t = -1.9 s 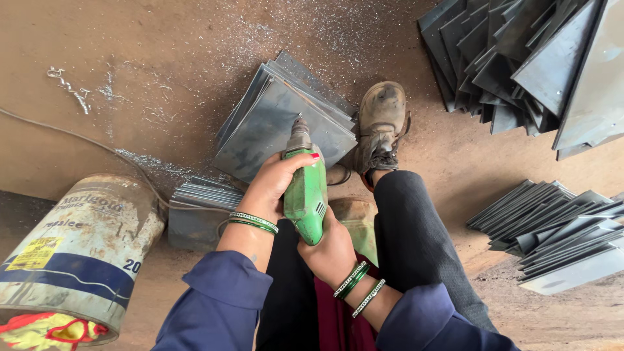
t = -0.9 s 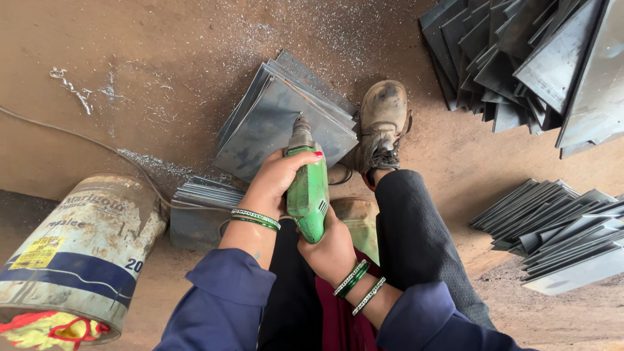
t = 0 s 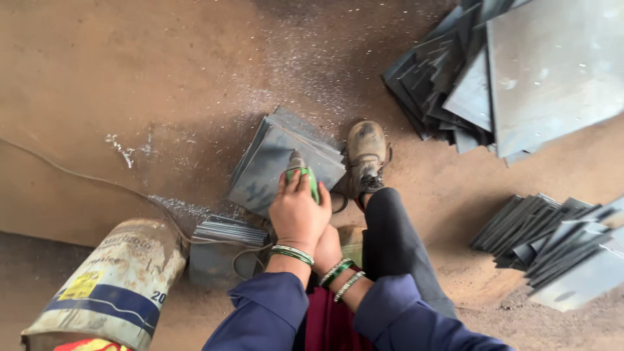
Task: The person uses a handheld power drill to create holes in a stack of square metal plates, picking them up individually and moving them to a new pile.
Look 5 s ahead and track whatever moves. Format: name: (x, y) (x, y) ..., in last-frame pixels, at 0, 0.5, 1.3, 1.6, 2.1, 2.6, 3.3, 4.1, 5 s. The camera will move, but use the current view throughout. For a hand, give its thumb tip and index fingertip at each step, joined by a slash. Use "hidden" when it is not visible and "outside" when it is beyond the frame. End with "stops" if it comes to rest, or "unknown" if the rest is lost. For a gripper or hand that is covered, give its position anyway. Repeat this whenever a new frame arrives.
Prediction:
left hand: (320, 182)/(306, 173) (318, 180)/(307, 175) (314, 182)/(306, 176) (311, 180)/(306, 173) (309, 182)/(305, 166) (305, 184)/(302, 167) (305, 184)/(302, 168) (311, 180)/(303, 166) (313, 177)/(308, 175)
right hand: (295, 229)/(296, 220) (289, 230)/(290, 221) (286, 231)/(284, 223) (284, 229)/(284, 219) (285, 226)/(287, 216) (282, 228)/(285, 217) (282, 227)/(283, 218) (280, 232)/(279, 225) (283, 226)/(280, 215)

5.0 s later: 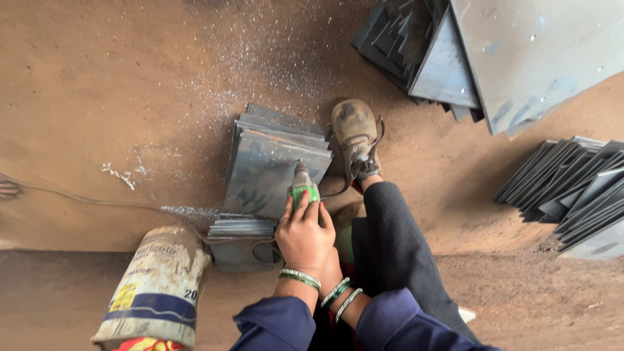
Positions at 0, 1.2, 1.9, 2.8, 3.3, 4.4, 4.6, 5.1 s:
green power drill: (303, 193) (281, 201) (284, 196) (288, 195) (286, 197) (292, 188) stops
left hand: (320, 206)/(315, 203) (284, 214)/(280, 204) (285, 209)/(281, 198) (289, 208)/(283, 197) (292, 204)/(283, 194) (290, 198)/(285, 189) stops
right hand: (297, 251)/(292, 238) (288, 261)/(294, 238) (294, 252)/(299, 234) (297, 253)/(299, 241) (298, 252)/(298, 242) (304, 254)/(303, 245) (304, 253)/(303, 242) (305, 244)/(303, 232)

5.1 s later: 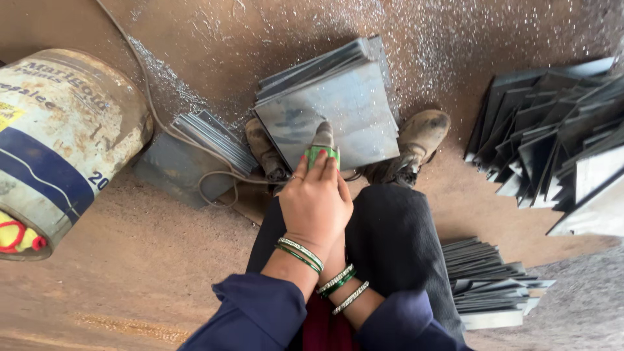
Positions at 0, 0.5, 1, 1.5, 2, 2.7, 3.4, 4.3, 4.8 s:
green power drill: (323, 156) (325, 161) (328, 158) (325, 158) (323, 160) (324, 163) (324, 157) (424, 195) (392, 186)
drill power cord: (162, 127) (162, 127) (162, 127) (162, 127) (162, 127) (162, 127) (162, 127) (162, 127) (274, 211)
left hand: (337, 174)/(330, 158) (339, 177)/(335, 161) (343, 179)/(339, 164) (339, 177)/(336, 162) (339, 179)/(337, 159) (343, 181)/(343, 167) (339, 172)/(339, 160) (371, 324)/(386, 313) (341, 350)/(355, 343)
right hand: (300, 222)/(299, 206) (313, 218)/(306, 204) (311, 219)/(304, 209) (311, 221)/(306, 211) (310, 216)/(304, 207) (316, 214)/(310, 202) (318, 212)/(312, 197) (374, 248)/(390, 203) (357, 254)/(372, 167)

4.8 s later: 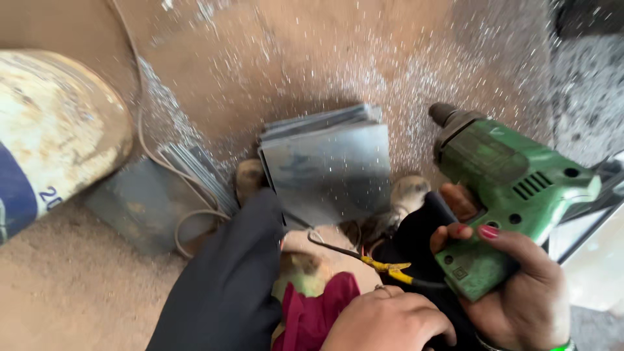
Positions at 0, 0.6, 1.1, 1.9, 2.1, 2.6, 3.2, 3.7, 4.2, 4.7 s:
green power drill: (507, 190) (457, 157) (403, 130) (151, 182) (108, 220) (187, 198) (350, 122) (329, 130) (343, 144) (350, 145)
drill power cord: (317, 241) (337, 144) (311, 108) (246, 109) stops
worn green metal can: (304, 275) (304, 275) (304, 275) (304, 275) (304, 275) (304, 275) (304, 275) (304, 275) (304, 275) (336, 278)
left hand: (436, 347)/(440, 344) (341, 232)/(319, 216) (306, 188)/(305, 178) (121, 179)/(188, 154) (27, 197)/(125, 166) (134, 176)/(197, 145) (332, 87)/(349, 84) (303, 103)/(324, 98) (329, 124)/(342, 121) (334, 126)/(346, 125)
right hand: (490, 233)/(471, 187) (447, 186)/(430, 174) (384, 161)/(351, 128) (248, 278)/(254, 208) (380, 228)/(422, 181) (424, 239)/(466, 202) (497, 301)/(532, 262) (393, 220)/(394, 204) (358, 271)/(342, 246) (353, 292)/(319, 262)

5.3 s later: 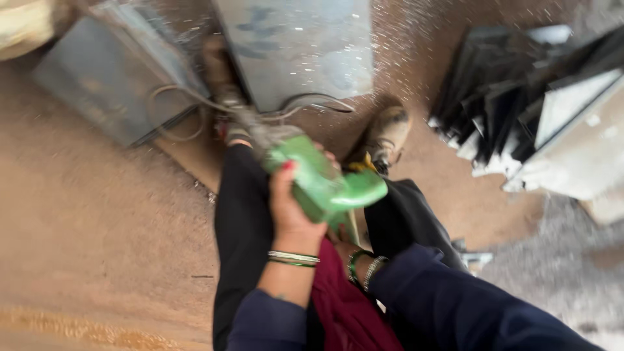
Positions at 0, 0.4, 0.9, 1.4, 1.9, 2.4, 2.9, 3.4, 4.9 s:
green power drill: (307, 174) (328, 221) (227, 210) (194, 236) (205, 221) outside outside outside hidden
drill power cord: (190, 95) (190, 95) (190, 95) (190, 95) (190, 95) (199, 80) (237, 69) (427, 198) outside
worn green metal can: (346, 226) (288, 205) hidden hidden hidden hidden hidden hidden hidden
left hand: (290, 167)/(309, 146) (320, 219)/(330, 194) (219, 216)/(231, 181) (141, 287)/(146, 233) (175, 243)/(203, 207) (283, 106)/(276, 99) (134, 74)/(89, 48) unknown
right hand: (338, 268)/(309, 240) (333, 259)/(313, 238) (358, 266)/(348, 255) (268, 268)/(251, 248) (256, 264)/(256, 238) outside/(309, 312) outside outside (468, 254)/(463, 255)

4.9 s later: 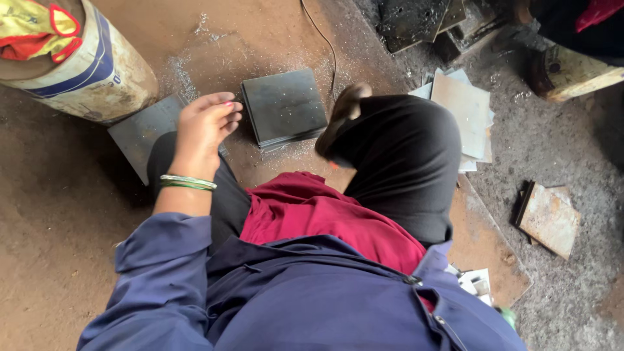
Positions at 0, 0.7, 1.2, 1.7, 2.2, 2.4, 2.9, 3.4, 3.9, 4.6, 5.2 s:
green power drill: hidden (509, 247) (559, 165) (432, 8) (331, 58) (322, 100) (341, 144) (377, 164) (388, 162) (363, 148) (363, 143)
rust-spotted square metal plate: (146, 134) (146, 134) (146, 134) (146, 134) (146, 134) (146, 134) (170, 150) (177, 157) (157, 146) (202, 101) (201, 94)
left hand: (229, 106)/(232, 98) (251, 118)/(254, 114) (250, 119)/(253, 116) (242, 138)/(241, 135) (198, 82)/(194, 77) (133, 110)/(136, 110) (139, 193)/(139, 202) (120, 183)/(141, 192) (115, 167)/(128, 185) (210, 118)/(206, 124) (207, 122)/(207, 119)
right hand: (474, 299)/(472, 307) (500, 262)/(496, 263) (500, 169)/(500, 170) (434, 43)/(440, 49) (345, 80)/(351, 79) (340, 116)/(349, 111) (369, 154)/(370, 138) (405, 160)/(396, 149) (416, 162)/(408, 155) (388, 157)/(384, 148) (391, 155)/(389, 147)

